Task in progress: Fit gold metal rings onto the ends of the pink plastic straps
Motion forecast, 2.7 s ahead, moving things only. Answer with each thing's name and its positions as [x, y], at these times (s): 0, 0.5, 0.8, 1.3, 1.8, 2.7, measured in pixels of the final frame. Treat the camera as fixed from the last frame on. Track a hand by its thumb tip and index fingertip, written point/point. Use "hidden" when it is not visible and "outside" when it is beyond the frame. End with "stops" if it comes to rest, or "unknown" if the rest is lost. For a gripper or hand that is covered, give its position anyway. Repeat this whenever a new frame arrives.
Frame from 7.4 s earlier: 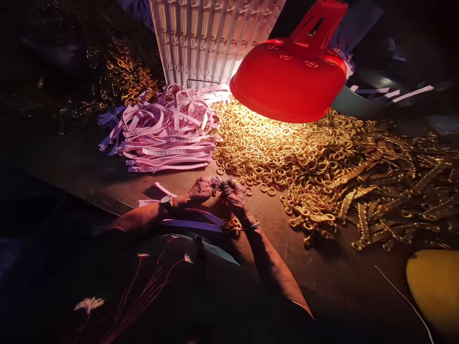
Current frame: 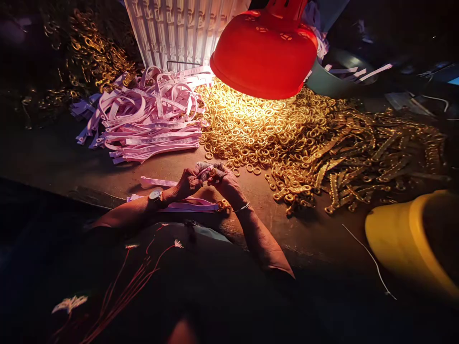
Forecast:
pink plastic strap: [171, 183] [165, 181] [164, 181] [161, 187] [164, 187] [163, 192]
gold metal ring: hidden [210, 168] [211, 167] [212, 165] [213, 172] [214, 202]
left hand: [212, 173]/[211, 174] [211, 167]/[204, 171] [204, 160]/[204, 164] [209, 164]/[204, 168] [217, 172]/[207, 174] [215, 203]/[207, 205]

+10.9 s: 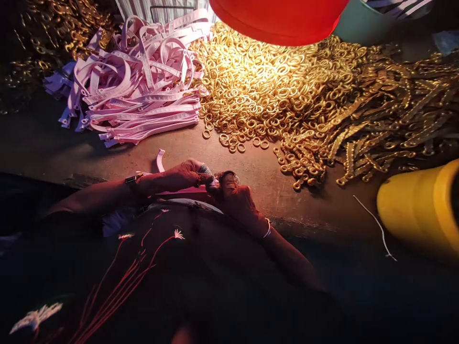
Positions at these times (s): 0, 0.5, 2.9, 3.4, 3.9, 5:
gold metal ring: [221, 180] [232, 178] hidden hidden hidden hidden
gold metal ring: hidden hidden hidden hidden [227, 110] [212, 137]
left hand: [220, 181]/[205, 184] [220, 180]/[208, 183] [202, 147]/[197, 151] [202, 141]/[200, 150] [216, 127]/[213, 130] [208, 141]/[203, 145]
right hand: [208, 184]/[216, 181] [204, 185]/[212, 187] [198, 141]/[192, 134] [229, 84]/[229, 80] [225, 114]/[221, 110] [212, 132]/[211, 137]

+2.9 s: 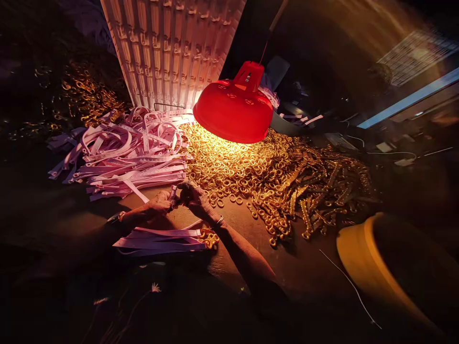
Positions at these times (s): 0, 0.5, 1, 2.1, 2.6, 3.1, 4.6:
pink plastic strap: [143, 210] [140, 217] [145, 215] [143, 218] [144, 222] [145, 214] [141, 224]
gold metal ring: hidden hidden [206, 173] [194, 194] [191, 202] [188, 199] [193, 201]
left hand: [185, 203]/[180, 205] [186, 199]/[183, 205] [197, 189]/[195, 190] [191, 197]/[186, 202] [192, 200]/[188, 203] [188, 196]/[183, 203] [197, 204]/[190, 207]
right hand: [182, 197]/[177, 190] [208, 152]/[208, 150] [205, 177]/[202, 173] [194, 190]/[193, 193] [193, 200]/[194, 206] [188, 199]/[187, 202] [192, 195]/[195, 203]

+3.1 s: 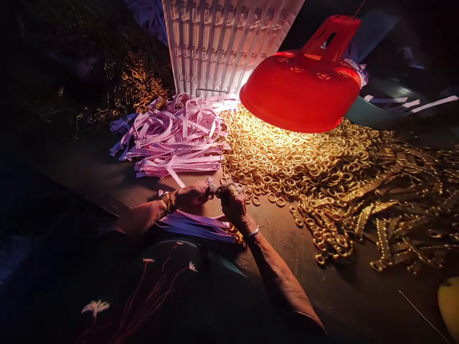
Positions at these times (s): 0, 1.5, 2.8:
pink plastic strap: [179, 197] [175, 205] [178, 220]
gold metal ring: [221, 190] [227, 193] [221, 230]
left hand: [223, 187]/[216, 193] [231, 197]/[223, 198] [225, 244]/[216, 239]
right hand: [221, 189]/[220, 193] [226, 187]/[229, 195] [208, 236]/[214, 240]

